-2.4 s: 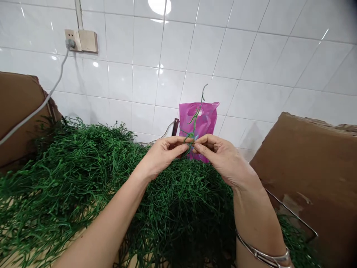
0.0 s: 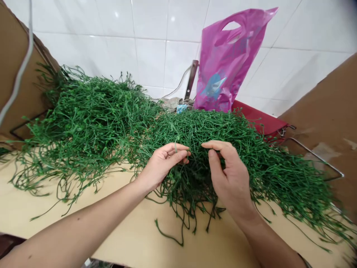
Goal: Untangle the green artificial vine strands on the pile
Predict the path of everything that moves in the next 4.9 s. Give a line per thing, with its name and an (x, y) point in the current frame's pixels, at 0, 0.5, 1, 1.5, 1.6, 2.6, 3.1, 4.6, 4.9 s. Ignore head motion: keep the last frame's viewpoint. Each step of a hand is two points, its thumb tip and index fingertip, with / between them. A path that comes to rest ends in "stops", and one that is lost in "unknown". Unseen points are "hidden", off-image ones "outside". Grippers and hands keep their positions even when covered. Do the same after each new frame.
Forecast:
green artificial vine strand: (182, 152) (189, 156) (188, 155) (188, 153) (188, 155) (187, 159) (182, 157) (192, 159) (195, 157)
left hand: (190, 151)/(189, 151) (197, 163)/(193, 158) (194, 161)/(196, 154) (191, 155)/(189, 149) (184, 146)/(188, 151) (188, 151)/(187, 162) (187, 149)/(186, 161) (188, 164)/(190, 166) (195, 165)/(191, 170)
right hand: (212, 150)/(203, 147) (196, 157)/(194, 159) (205, 151)/(197, 153) (199, 155)/(193, 157) (198, 155)/(192, 158) (199, 157)/(200, 161) (206, 152)/(202, 149) (193, 163)/(194, 168) (198, 164)/(197, 171)

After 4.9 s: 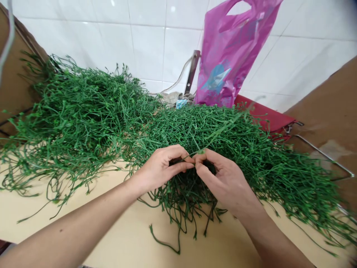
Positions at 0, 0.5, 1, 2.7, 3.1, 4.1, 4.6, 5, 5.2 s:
green artificial vine strand: (195, 156) (182, 145) (184, 148) (175, 141) (182, 145) (152, 142) (166, 131) (169, 139) (164, 147)
left hand: (194, 165)/(191, 169) (179, 140)/(186, 148) (187, 147)/(185, 151) (182, 143)/(184, 136) (185, 144)/(188, 144) (152, 120)/(151, 128) (169, 125)/(177, 131) (165, 125)/(172, 135) (161, 130)/(165, 134)
right hand: (198, 163)/(196, 171) (245, 136)/(248, 127) (191, 159)/(189, 150) (254, 152)/(256, 126) (181, 155)/(178, 154) (222, 136)/(217, 143) (192, 138)/(193, 126) (185, 150)/(181, 159) (172, 162)/(171, 171)

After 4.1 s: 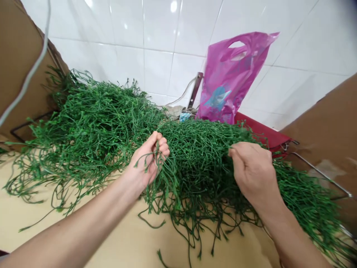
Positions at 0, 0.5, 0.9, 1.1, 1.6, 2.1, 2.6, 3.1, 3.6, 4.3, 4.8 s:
green artificial vine strand: (162, 153) (177, 144) (178, 151) (173, 158) (158, 149) (189, 149) (181, 154) (167, 143) (184, 151) (188, 153) (190, 151)
left hand: (163, 132)/(163, 140) (180, 139)/(187, 145) (175, 138)/(181, 148) (170, 142)/(174, 147) (154, 127)/(157, 131) (193, 152)/(195, 150) (186, 148)/(185, 156) (181, 142)/(181, 141) (190, 152)/(186, 153) (188, 151)/(184, 155) (188, 158)/(190, 158)
right hand: (227, 151)/(222, 158) (200, 152)/(201, 141) (193, 162)/(189, 171) (181, 173)/(179, 182) (153, 224)/(168, 252) (193, 157)/(192, 171) (193, 165)/(189, 179) (225, 143)/(218, 136) (194, 157)/(189, 150) (195, 160)/(189, 162) (189, 156)/(186, 158)

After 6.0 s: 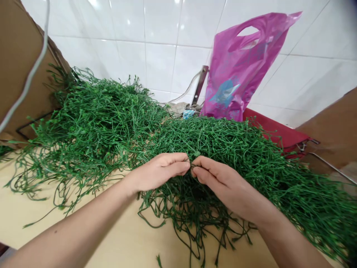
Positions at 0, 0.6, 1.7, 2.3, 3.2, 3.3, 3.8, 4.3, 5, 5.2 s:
green artificial vine strand: (191, 162) (159, 125) (193, 150) (189, 151) (195, 155) (193, 157) (206, 162) (192, 158) (194, 158) (191, 157)
left hand: (193, 167)/(181, 176) (166, 126)/(176, 120) (195, 156)/(195, 142) (185, 146)/(187, 142) (195, 156)/(191, 161) (194, 157)/(187, 166) (204, 163)/(194, 176) (194, 159)/(190, 169) (193, 163)/(188, 170) (194, 157)/(183, 167)
right hand: (193, 168)/(195, 182) (243, 138)/(239, 125) (193, 159)/(190, 157) (211, 152)/(201, 149) (196, 159)/(193, 161) (197, 159)/(190, 162) (227, 145)/(224, 148) (193, 160)/(194, 165) (199, 164)/(200, 165) (199, 153)/(197, 159)

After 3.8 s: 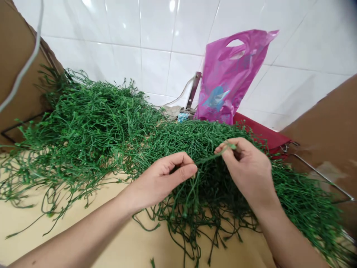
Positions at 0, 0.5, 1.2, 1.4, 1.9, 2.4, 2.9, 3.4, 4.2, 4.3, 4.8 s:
green artificial vine strand: (200, 163) (186, 159) (188, 160) (185, 159) (175, 146) (181, 155) (178, 148) (178, 151) (187, 151) (188, 150) (201, 149)
left hand: (198, 164)/(188, 177) (188, 161)/(185, 170) (188, 165)/(183, 171) (188, 159)/(178, 168) (177, 149)/(173, 151) (178, 157)/(179, 157) (176, 151)/(176, 150) (181, 156)/(177, 151) (180, 154)/(182, 154) (181, 154)/(184, 153) (190, 146)/(193, 152)
right hand: (219, 147)/(217, 150) (187, 162)/(188, 167) (193, 165)/(194, 167) (193, 154)/(191, 161) (185, 139)/(181, 143) (182, 158)/(183, 160) (179, 152)/(180, 154) (181, 152)/(179, 157) (187, 154)/(186, 154) (191, 152)/(189, 154) (180, 155)/(185, 150)

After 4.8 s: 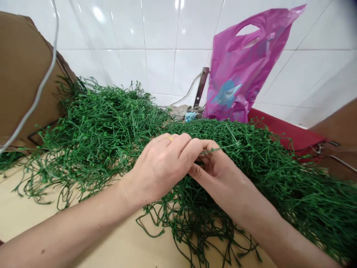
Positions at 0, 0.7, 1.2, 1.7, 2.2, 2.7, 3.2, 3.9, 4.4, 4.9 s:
green artificial vine strand: (204, 152) (189, 161) (180, 167) (188, 154) (187, 154) (187, 157) (177, 152) (181, 152) (190, 157) (188, 160)
left hand: (192, 149)/(196, 155) (183, 166)/(180, 174) (181, 151)/(167, 173) (191, 156)/(188, 154) (193, 160)/(191, 160) (189, 158)/(185, 162) (183, 144)/(179, 160) (188, 151)/(185, 152) (191, 162)/(187, 160) (193, 165)/(186, 164)
right hand: (180, 159)/(188, 153) (190, 164)/(198, 182) (198, 175)/(205, 204) (192, 155)/(189, 148) (180, 174)/(183, 162) (191, 164)/(190, 172) (205, 169)/(206, 196) (180, 170)/(181, 173) (190, 161)/(192, 168) (182, 170)/(191, 173)

